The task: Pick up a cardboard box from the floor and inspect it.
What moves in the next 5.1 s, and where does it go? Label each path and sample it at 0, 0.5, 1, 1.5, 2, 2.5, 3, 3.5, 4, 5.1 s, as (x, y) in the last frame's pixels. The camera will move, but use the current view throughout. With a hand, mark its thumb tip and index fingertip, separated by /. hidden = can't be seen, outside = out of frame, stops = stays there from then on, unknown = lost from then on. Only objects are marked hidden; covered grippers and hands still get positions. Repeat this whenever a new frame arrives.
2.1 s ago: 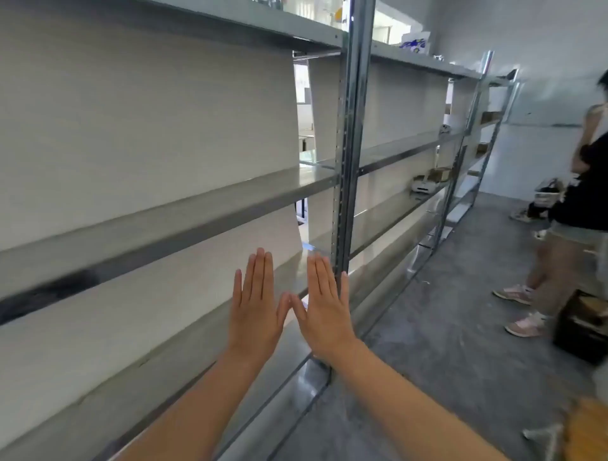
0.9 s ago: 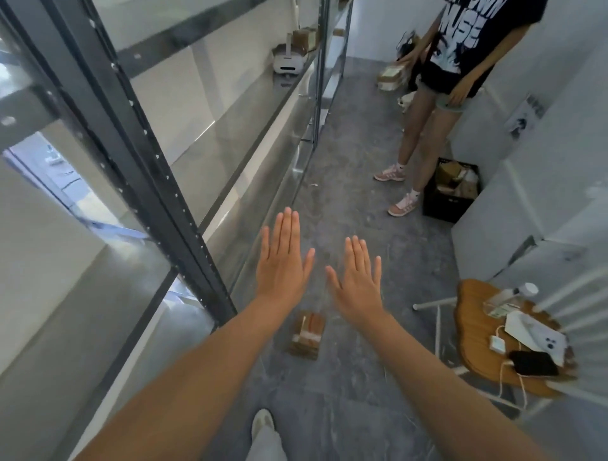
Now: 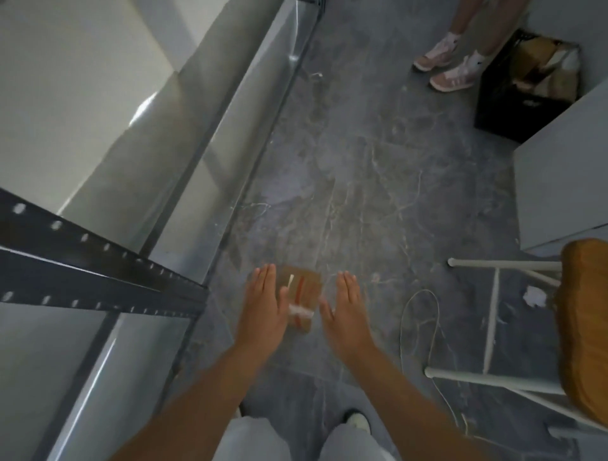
small cardboard box with red stripe: (301, 298) (304, 298) (309, 286) (508, 231) outside hidden outside hidden hidden hidden
left hand: (284, 286)/(271, 266) (288, 300)/(291, 297) (282, 294)/(293, 280) (457, 219)/(465, 157) unknown
right hand: (324, 296)/(342, 271) (308, 307)/(307, 305) (325, 300)/(313, 286) (607, 228)/(599, 205) outside unknown

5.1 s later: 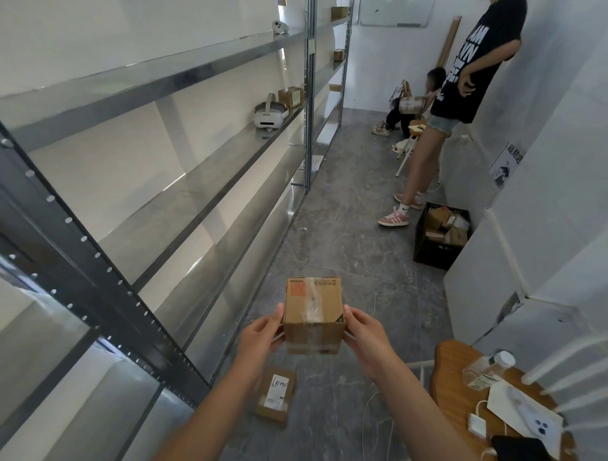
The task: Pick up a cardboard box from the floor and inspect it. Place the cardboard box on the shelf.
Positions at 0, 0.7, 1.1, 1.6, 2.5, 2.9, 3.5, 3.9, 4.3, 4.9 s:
small cardboard box with red stripe: (313, 315) (322, 323) (324, 327) (314, 318) (310, 318) (311, 316) (321, 317) (326, 317) (325, 313) (289, 320)
left hand: (284, 309)/(293, 318) (300, 331)/(291, 307) (300, 340)/(293, 315) (288, 310)/(294, 301) (282, 324)/(281, 312) (284, 337)/(280, 318) (277, 310)/(293, 315) (284, 304)/(304, 315) (290, 318)/(310, 323) (256, 334)/(275, 327)
right hand: (344, 309)/(332, 311) (350, 309)/(337, 314) (355, 309)/(334, 311) (346, 326)/(339, 312) (325, 335)/(335, 311) (324, 331)/(340, 300) (351, 297)/(338, 290) (347, 299)/(332, 289) (338, 287)/(328, 277) (316, 303)/(320, 281)

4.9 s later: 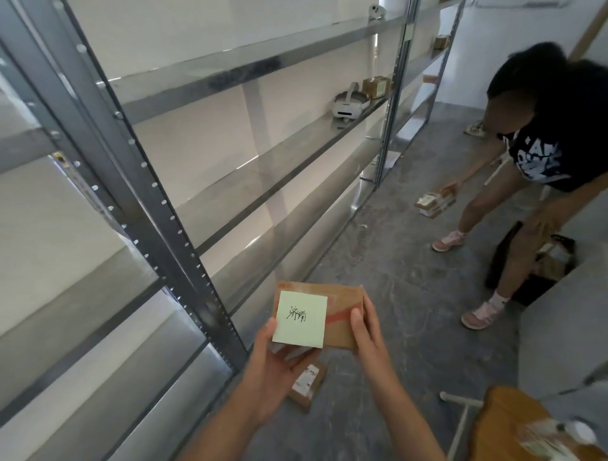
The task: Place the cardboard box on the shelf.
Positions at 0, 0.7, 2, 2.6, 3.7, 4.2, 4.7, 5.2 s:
small cardboard box with red stripe: (318, 316) (258, 380) hidden hidden hidden hidden hidden hidden
left hand: (284, 321)/(305, 319) (216, 415)/(231, 386) unknown
right hand: (348, 307)/(359, 285) (310, 356)/(301, 325) unknown

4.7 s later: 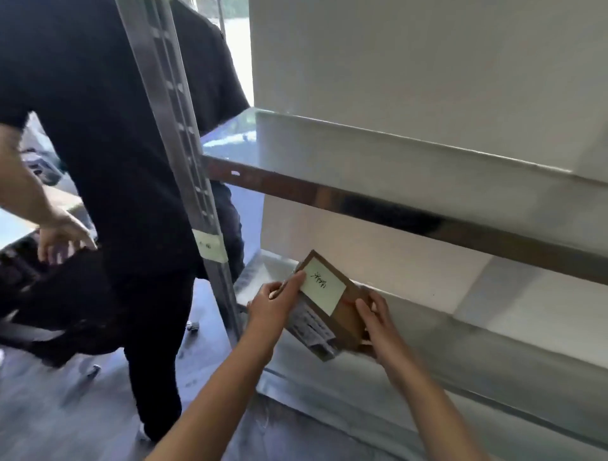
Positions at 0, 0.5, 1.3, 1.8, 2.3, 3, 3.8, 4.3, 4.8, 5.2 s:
small cardboard box with red stripe: (323, 306) (300, 300) (305, 282) (308, 276) (306, 286) (306, 284) (302, 283) (304, 286) (322, 305) hidden
left hand: (303, 273)/(292, 286) (283, 260)/(290, 268) (297, 265)/(304, 251) (305, 257)/(316, 245) (314, 266)/(330, 267) (281, 275)/(285, 276) (280, 268)/(286, 269) (278, 264)/(282, 263) (410, 377)/(424, 368) outside
right hand: (356, 300)/(357, 288) (335, 300)/(332, 300) (327, 308)/(323, 305) (316, 311)/(319, 296) (309, 311)/(314, 309) (306, 303)/(335, 298) (329, 294)/(327, 294) (335, 290)/(329, 292) (473, 426)/(464, 411) outside

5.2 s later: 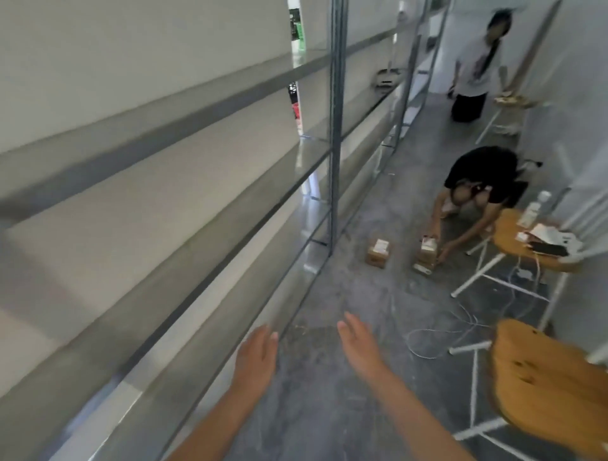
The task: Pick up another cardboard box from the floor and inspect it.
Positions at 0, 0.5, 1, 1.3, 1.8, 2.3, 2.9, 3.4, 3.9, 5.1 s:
cardboard box with label marked 040189: (378, 252) (378, 252) (378, 252) (378, 252) (378, 252) (378, 252) (378, 252) (384, 254) (389, 228) (442, 113)
left hand: (273, 338)/(269, 330) (344, 265)/(339, 261) (351, 215)/(349, 214) (371, 193)/(367, 199) (382, 180)/(380, 183) (382, 171)/(379, 175) (380, 226)/(382, 226) (372, 252)/(377, 259) (379, 218)/(380, 220) (429, 99)/(430, 94)
right hand: (339, 324)/(342, 315) (379, 280)/(385, 277) (389, 228)/(392, 227) (410, 207)/(412, 208) (413, 187)/(414, 190) (416, 171)/(418, 173) (409, 206)/(407, 209) (391, 232)/(391, 238) (403, 214)/(398, 217) (474, 98)/(470, 95)

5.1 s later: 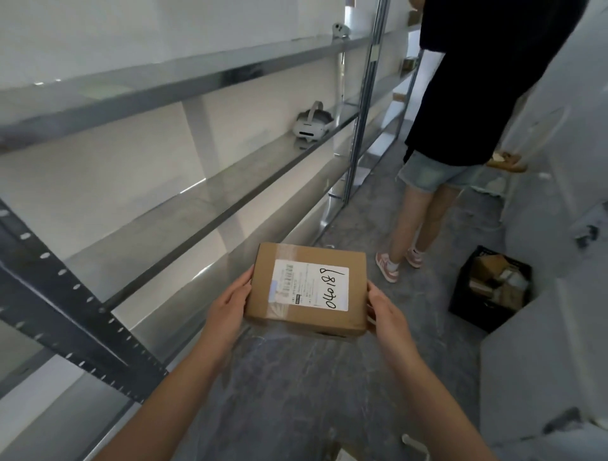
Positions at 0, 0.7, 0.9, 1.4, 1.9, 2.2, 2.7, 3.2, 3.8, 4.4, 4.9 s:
cardboard box with label marked 040189: (308, 289) (344, 293) (345, 290) (345, 289) (343, 290) (332, 292) (337, 304) (340, 305) (336, 302) (320, 292) (289, 295)
left hand: (248, 283)/(258, 265) (284, 295)/(293, 270) (288, 293)/(302, 276) (282, 296)/(293, 282) (276, 297)/(289, 298) (269, 298)/(284, 301) (269, 301)/(284, 303) (270, 299)/(287, 301) (270, 292)/(283, 295) (257, 307)/(264, 301) (218, 326)/(228, 309)
right hand: (370, 291)/(363, 275) (407, 302)/(398, 286) (408, 298)/(403, 280) (419, 297)/(415, 284) (418, 299)/(404, 302) (401, 312)/(392, 308) (406, 307)/(393, 314) (400, 326)/(399, 305) (395, 334)/(393, 310) (387, 305)/(376, 297) (354, 301)/(342, 279)

